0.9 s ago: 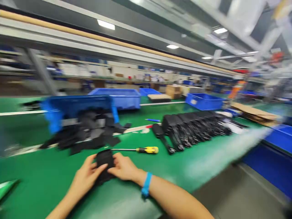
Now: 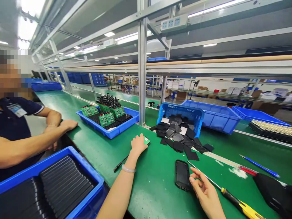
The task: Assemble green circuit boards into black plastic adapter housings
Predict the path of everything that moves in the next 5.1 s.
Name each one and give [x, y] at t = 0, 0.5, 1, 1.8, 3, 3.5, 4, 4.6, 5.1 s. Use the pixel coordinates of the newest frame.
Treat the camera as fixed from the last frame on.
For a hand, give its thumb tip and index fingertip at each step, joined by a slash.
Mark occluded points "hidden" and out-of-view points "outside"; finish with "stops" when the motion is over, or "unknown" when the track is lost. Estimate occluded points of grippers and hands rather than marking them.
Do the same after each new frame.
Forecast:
black plastic housing cover: [182, 175] [182, 175] [180, 166] [174, 170] [170, 165] stops
green circuit board with cables in black housing half: [144, 142] [192, 164] [198, 163] [191, 165] [185, 165] [194, 178] [196, 189] stops
yellow and black screwdriver: [233, 200] [233, 200] [233, 200] [233, 200] [233, 200] [236, 197] [252, 202] [223, 202] [236, 198]
left hand: [146, 146]/[142, 135] [182, 160]/[179, 150] [180, 164]/[177, 151] [177, 166]/[176, 154] [191, 173]/[190, 170] [199, 188]/[190, 161] [200, 198]/[200, 179] [200, 198]/[199, 179] [199, 198]/[198, 178]
right hand: [191, 176]/[190, 168] [205, 174]/[187, 171] [213, 175]/[197, 170] [197, 182]/[189, 176] [196, 180]/[191, 177] [220, 189]/[221, 189] [251, 191]/[248, 194] [218, 196]/[222, 204] [223, 191]/[224, 195]

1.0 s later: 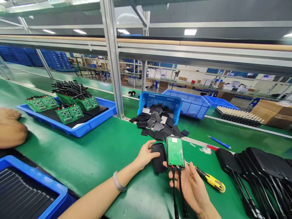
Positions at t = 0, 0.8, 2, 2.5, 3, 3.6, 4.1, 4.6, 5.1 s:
black plastic housing cover: [159, 157] [154, 161] [151, 156] stops
green circuit board with cables in black housing half: [175, 152] [169, 155] [163, 156] [171, 166] [173, 174] [173, 175] [173, 174] stops
yellow and black screwdriver: [203, 175] [203, 175] [203, 175] [204, 173] [216, 182] [194, 184] [204, 181] [206, 178] [198, 158]
left hand: [160, 154]/[157, 142] [157, 156]/[156, 145] [169, 163]/[168, 159] [176, 174]/[169, 150] [177, 181]/[177, 164] [176, 181]/[176, 164] [176, 181]/[175, 163] [168, 165]/[174, 161] [158, 160]/[168, 148]
right hand: [188, 161]/[174, 158] [174, 170]/[167, 165] [173, 169]/[169, 166] [192, 169]/[194, 168] [217, 171]/[214, 174] [191, 179]/[194, 185] [195, 175]/[196, 178] [200, 172]/[202, 173] [198, 153]/[200, 151]

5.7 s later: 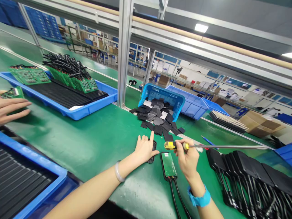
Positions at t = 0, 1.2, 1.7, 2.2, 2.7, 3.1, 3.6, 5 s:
black plastic housing cover: [151, 152] [155, 145] [163, 152] [165, 153] [167, 153] [164, 148] [164, 163] [164, 164]
green circuit board with cables in black housing half: [168, 165] [178, 151] [172, 150] [170, 153] [169, 152] [166, 148] [167, 162] [167, 164]
yellow and black screwdriver: [181, 146] [203, 159] stops
left hand: [157, 151]/[152, 132] [152, 130]/[157, 136] [164, 149]/[163, 138] [165, 154]/[165, 137] [166, 156]/[164, 137] [165, 149]/[159, 144] [164, 169]/[173, 161] [168, 166]/[175, 167]
right hand: [175, 143]/[175, 143] [172, 157]/[177, 151] [176, 158]/[172, 147] [169, 163]/[168, 150] [169, 163]/[167, 151] [181, 154]/[176, 155] [173, 165]/[170, 157] [174, 167]/[173, 166]

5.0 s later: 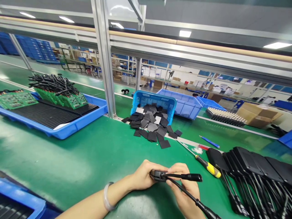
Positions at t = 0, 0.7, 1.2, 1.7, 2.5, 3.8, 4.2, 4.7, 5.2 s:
black plastic housing cover: [158, 176] [158, 177] [159, 175] [157, 166] [147, 153] [148, 145] stops
green circuit board with cables in black housing half: [159, 176] [160, 177] [161, 175] [158, 170] [167, 154] [145, 162] stops
left hand: [163, 177]/[171, 178] [163, 178]/[171, 177] [164, 177]/[172, 176] [155, 161]/[165, 157] [148, 154]/[149, 146] [147, 151]/[153, 149] [148, 151]/[153, 149] [148, 155]/[154, 151] [148, 153]/[153, 151]
right hand: [169, 178]/[167, 177] [166, 179]/[161, 174] [172, 174]/[169, 174] [169, 165]/[154, 169] [166, 172]/[164, 161] [155, 178]/[154, 191] [156, 181]/[157, 184] [157, 182]/[157, 188] [158, 174]/[155, 191]

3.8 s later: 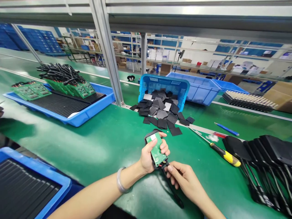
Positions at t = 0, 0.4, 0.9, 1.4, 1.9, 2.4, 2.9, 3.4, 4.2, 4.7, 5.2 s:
black plastic housing cover: [156, 132] [156, 132] [156, 132] [156, 132] [156, 132] [156, 132] [156, 132] [156, 132] [156, 132] [155, 140] [157, 136]
green circuit board with cables in black housing half: [156, 149] [158, 151] [157, 151] [157, 151] [155, 151] [155, 153] [155, 151] [153, 148] [163, 153] [190, 141] [186, 141]
left hand: [158, 139]/[164, 136] [159, 139]/[164, 137] [160, 144]/[165, 139] [159, 141]/[165, 139] [158, 142]/[163, 139] [157, 148]/[164, 142] [158, 144]/[163, 141] [154, 139]/[157, 136] [162, 139]/[172, 141] [162, 135]/[155, 125] [162, 137]/[155, 125]
right hand: [167, 165]/[166, 176] [168, 168]/[169, 170] [169, 169]/[169, 174] [170, 162]/[168, 177] [167, 165]/[168, 177] [167, 166]/[167, 169] [166, 161]/[166, 167] [164, 170]/[163, 167] [161, 170]/[161, 156] [190, 148]/[184, 145] [195, 146]/[181, 143]

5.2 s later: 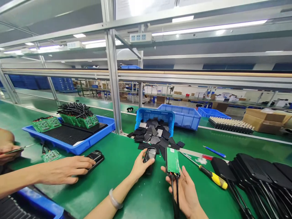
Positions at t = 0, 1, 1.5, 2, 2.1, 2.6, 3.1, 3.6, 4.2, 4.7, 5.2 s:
black plastic housing cover: [150, 159] [158, 172] [158, 172] [161, 169] [162, 170] [162, 166] [161, 181] [161, 181] [163, 183] [162, 183] [161, 186]
green circuit board with cables in black housing half: [172, 161] [161, 171] [160, 172] [162, 169] [163, 170] [163, 166] [163, 181] [162, 181] [164, 183] [163, 185] [162, 187]
left hand: [154, 160]/[148, 149] [155, 171]/[156, 156] [155, 174]/[156, 154] [159, 171]/[159, 155] [161, 170]/[160, 164] [159, 166]/[158, 163] [166, 190]/[170, 187] [168, 187]/[171, 185] [165, 186]/[170, 179] [164, 185]/[170, 179] [166, 190]/[172, 182]
right hand: [179, 165]/[169, 164] [165, 185]/[162, 169] [164, 188]/[161, 169] [168, 183]/[161, 168] [170, 179]/[161, 168] [176, 169]/[173, 168] [169, 180]/[164, 171] [170, 183]/[165, 174] [172, 178]/[174, 187] [170, 183]/[172, 185] [171, 189]/[167, 183]

